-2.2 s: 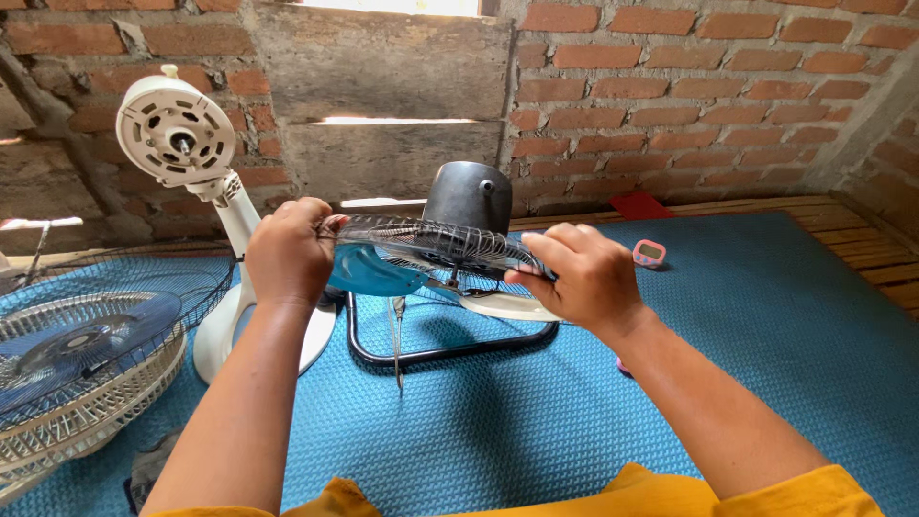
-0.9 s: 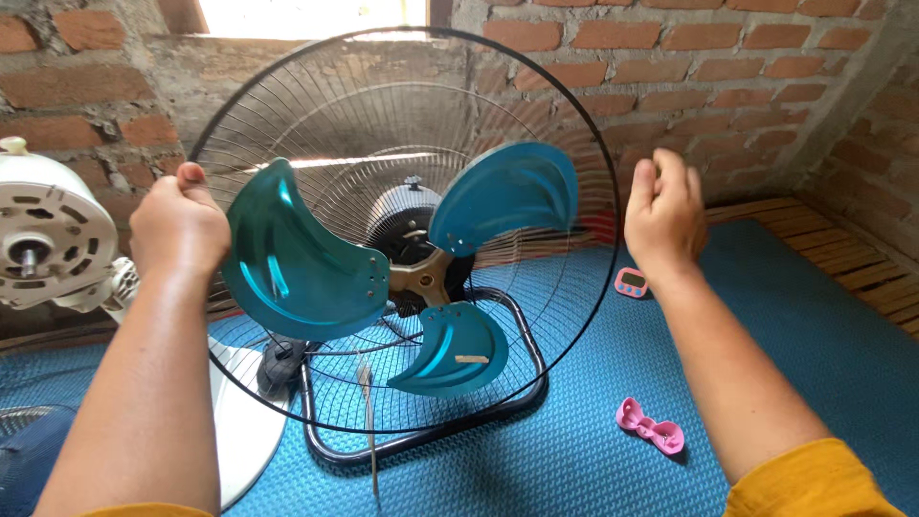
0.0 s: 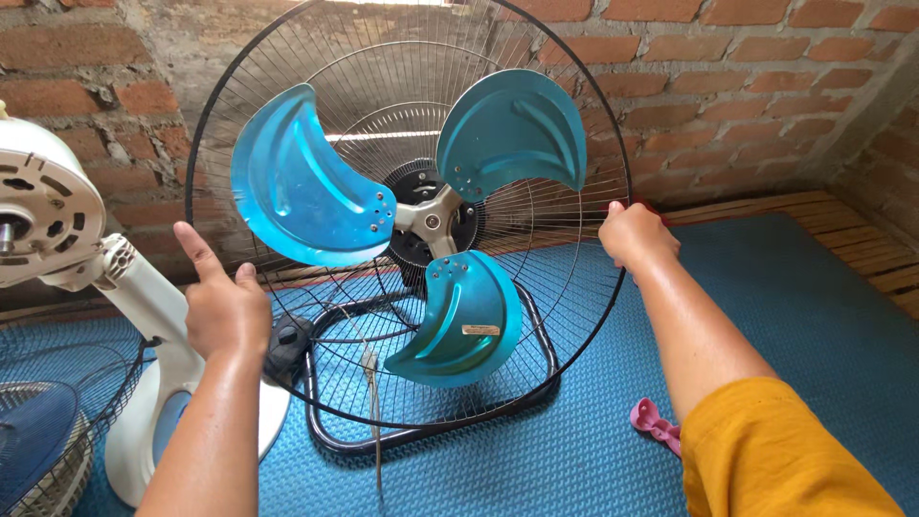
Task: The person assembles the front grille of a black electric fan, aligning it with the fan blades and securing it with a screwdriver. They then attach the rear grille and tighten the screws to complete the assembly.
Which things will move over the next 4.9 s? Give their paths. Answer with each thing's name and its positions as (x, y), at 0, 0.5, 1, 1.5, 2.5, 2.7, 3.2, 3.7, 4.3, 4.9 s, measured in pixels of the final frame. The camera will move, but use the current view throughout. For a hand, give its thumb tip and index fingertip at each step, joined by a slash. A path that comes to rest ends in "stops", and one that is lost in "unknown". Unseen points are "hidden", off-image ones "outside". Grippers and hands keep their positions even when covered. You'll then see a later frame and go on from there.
black electric fan with blue blades: (428, 230) (431, 232) (427, 229) (425, 236) (409, 250) (408, 254) (401, 277) (405, 283) (395, 265) (398, 237)
yellow and black screwdriver: hidden hidden hidden hidden hidden hidden hidden (362, 423) (354, 426) (363, 394)
left hand: (251, 268)/(173, 226) (263, 292)/(174, 263) (297, 321)/(203, 281) (301, 352)/(210, 308) (382, 394)/(342, 339) (402, 404)/(367, 346) (494, 431)/(476, 360) (393, 438)/(382, 415) (351, 465)/(346, 440) (360, 414)/(357, 389)
right hand: (614, 205)/(619, 242) (622, 219)/(634, 243) (618, 243)/(648, 222) (616, 257)/(656, 229) (595, 285)/(654, 251) (595, 281)/(658, 252) (457, 325)/(464, 298) (404, 405)/(413, 377) (419, 353)/(442, 291) (439, 316)/(444, 266)

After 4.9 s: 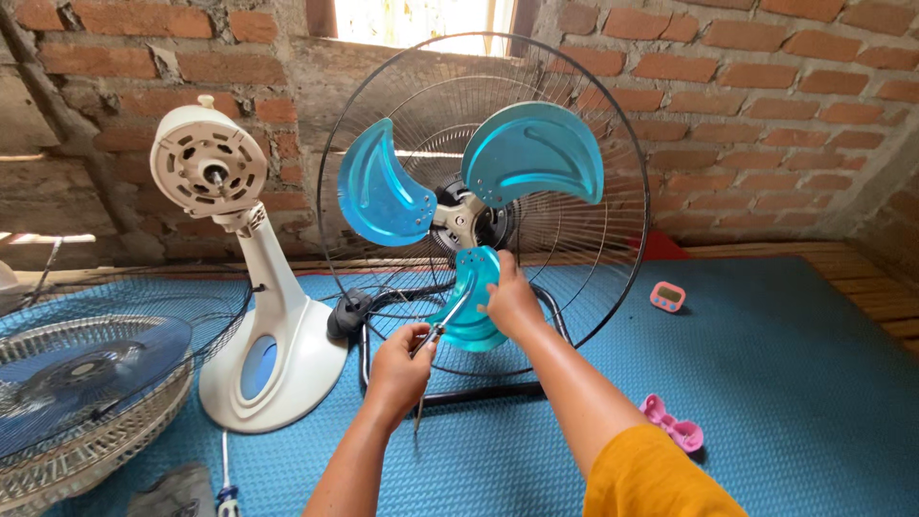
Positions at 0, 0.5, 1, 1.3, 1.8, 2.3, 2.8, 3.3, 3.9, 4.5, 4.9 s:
yellow and black screwdriver: (435, 330) (458, 283) (458, 299) (453, 301) (458, 299) (458, 297) (461, 294) (460, 287) (456, 288) (464, 289) (464, 291)
left hand: (433, 342)/(429, 328) (448, 279)/(440, 282) (454, 316)/(447, 299) (452, 311)/(444, 301) (456, 309)/(450, 300) (455, 306)/(449, 298) (454, 307)/(444, 283) (453, 291)/(446, 287) (444, 299)/(432, 290) (455, 294)/(442, 295) (457, 308)/(443, 296)
right hand: (491, 290)/(498, 252) (491, 302)/(497, 269) (490, 307)/(501, 274) (497, 298)/(506, 272) (492, 298)/(505, 272) (493, 298)/(504, 274) (492, 298)/(505, 272) (490, 300)/(501, 276) (490, 301)/(500, 275) (495, 304)/(504, 276) (498, 301)/(508, 273)

